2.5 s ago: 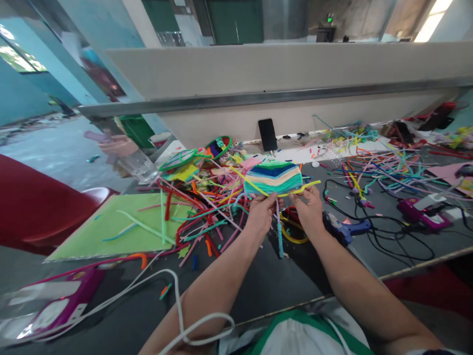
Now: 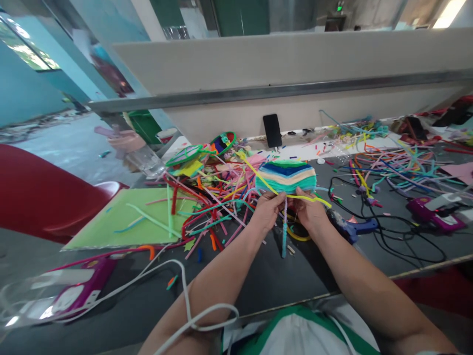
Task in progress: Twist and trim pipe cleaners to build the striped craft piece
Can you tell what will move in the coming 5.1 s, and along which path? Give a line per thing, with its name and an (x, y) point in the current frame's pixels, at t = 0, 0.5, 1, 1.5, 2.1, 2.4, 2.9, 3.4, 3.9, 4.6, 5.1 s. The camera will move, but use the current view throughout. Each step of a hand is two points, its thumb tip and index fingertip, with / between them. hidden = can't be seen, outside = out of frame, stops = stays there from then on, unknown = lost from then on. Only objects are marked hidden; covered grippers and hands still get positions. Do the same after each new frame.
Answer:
striped pipe cleaner craft piece: (285, 177) (286, 177) (288, 175) (298, 172) (294, 174) (291, 176) (284, 173) (283, 175) (283, 175) (284, 175) (280, 174)
left hand: (286, 194)/(285, 191) (282, 191)/(277, 193) (281, 190)/(278, 191) (267, 182)/(266, 182) (279, 189)/(278, 187) (292, 196)/(290, 190) (286, 190)/(283, 190) (285, 193)/(284, 192) (290, 194)/(286, 187) (289, 193)/(286, 188) (286, 192)/(282, 190)
right hand: (296, 190)/(297, 186) (296, 189)/(299, 186) (294, 190)/(289, 192) (301, 186)/(300, 188) (301, 188)/(298, 186) (296, 191)/(292, 190) (295, 197)/(295, 189) (291, 195)/(292, 192) (294, 194)/(293, 192) (301, 189)/(303, 188) (304, 188)/(305, 186)

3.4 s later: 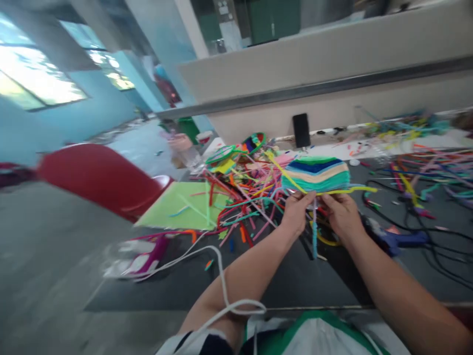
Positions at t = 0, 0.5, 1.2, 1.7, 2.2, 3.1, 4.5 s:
right hand: (323, 197)/(324, 193) (326, 196)/(326, 194) (335, 191)/(336, 190) (338, 190)/(339, 188) (343, 187)/(341, 189) (358, 183)/(352, 181) (347, 186)/(345, 194)

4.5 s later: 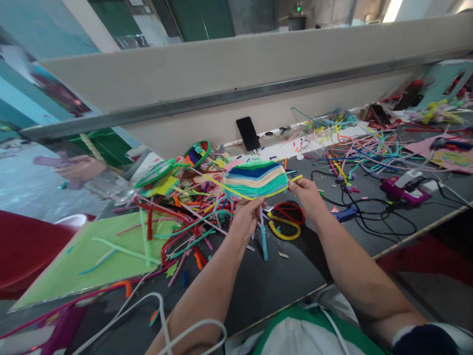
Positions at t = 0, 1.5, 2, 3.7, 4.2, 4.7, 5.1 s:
striped pipe cleaner craft piece: (256, 181) (272, 182) (258, 225) (256, 220) (255, 221) (255, 223) (254, 225)
left hand: (264, 198)/(260, 196) (298, 263)/(307, 245) (277, 199)/(274, 187) (237, 184)/(239, 193) unknown
right hand: (288, 182)/(289, 189) (298, 176)/(298, 181) (280, 201)/(282, 204) (267, 203)/(267, 200) (265, 207)/(262, 201) (263, 209)/(258, 202) (263, 210)/(259, 204)

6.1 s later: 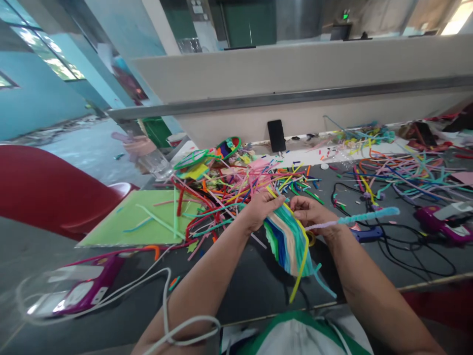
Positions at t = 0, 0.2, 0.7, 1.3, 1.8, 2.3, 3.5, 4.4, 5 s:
striped pipe cleaner craft piece: (288, 241) (289, 241) (290, 239) (290, 236) (289, 237) (290, 238) (293, 235) (277, 232) (301, 180)
left hand: (287, 199)/(283, 209) (292, 201)/(287, 209) (292, 212)/(289, 206) (288, 200)/(285, 202) (285, 202)/(282, 204) (287, 200)/(282, 201) (289, 203)/(288, 201) (293, 202)/(293, 199) (288, 206)/(284, 211)
right hand: (295, 216)/(293, 210) (293, 218)/(294, 212) (290, 214)/(294, 212) (289, 211)/(295, 210) (288, 214)/(292, 212) (287, 214)/(293, 213) (290, 210)/(295, 210) (295, 209)/(297, 212) (313, 189)/(313, 188)

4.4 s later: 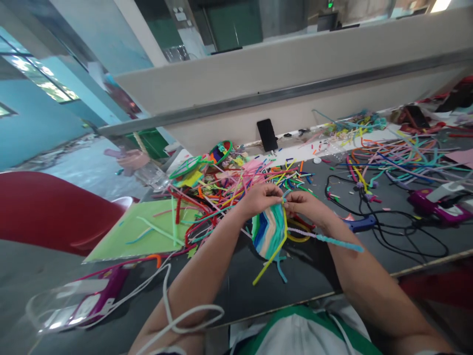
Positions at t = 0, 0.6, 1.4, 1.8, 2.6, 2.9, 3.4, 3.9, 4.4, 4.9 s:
striped pipe cleaner craft piece: (269, 230) (287, 177) (278, 173) (283, 182) (284, 169) (266, 178) (255, 180) (263, 184) stops
left hand: (283, 199)/(283, 196) (278, 204)/(275, 209) (265, 203)/(265, 197) (269, 203)/(271, 201) (267, 192)/(273, 190) (260, 194)/(269, 200) (263, 194)/(264, 198) (270, 198)/(270, 204) (271, 197)/(270, 203) (273, 200)/(272, 206)
right hand: (283, 206)/(287, 209) (299, 185)/(301, 183) (296, 188)/(299, 189) (288, 192)/(291, 195) (302, 194)/(300, 187) (294, 197)/(293, 194) (294, 190)/(292, 188) (292, 194)/(288, 194) (285, 198)/(283, 198) (288, 196)/(287, 197)

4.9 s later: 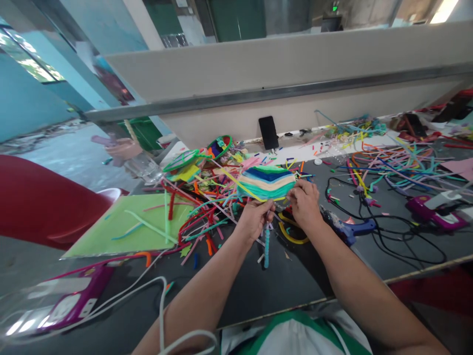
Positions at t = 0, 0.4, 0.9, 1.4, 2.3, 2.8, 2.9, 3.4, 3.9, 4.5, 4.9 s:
right hand: (290, 196)/(288, 197) (291, 196)/(287, 199) (289, 197)/(295, 184) (289, 196)/(293, 180) (297, 196)/(290, 179) (297, 195)/(288, 181) (296, 196)/(288, 180) (295, 195)/(289, 179) (287, 196)/(288, 199) (289, 194)/(290, 201) (286, 200)/(281, 199)

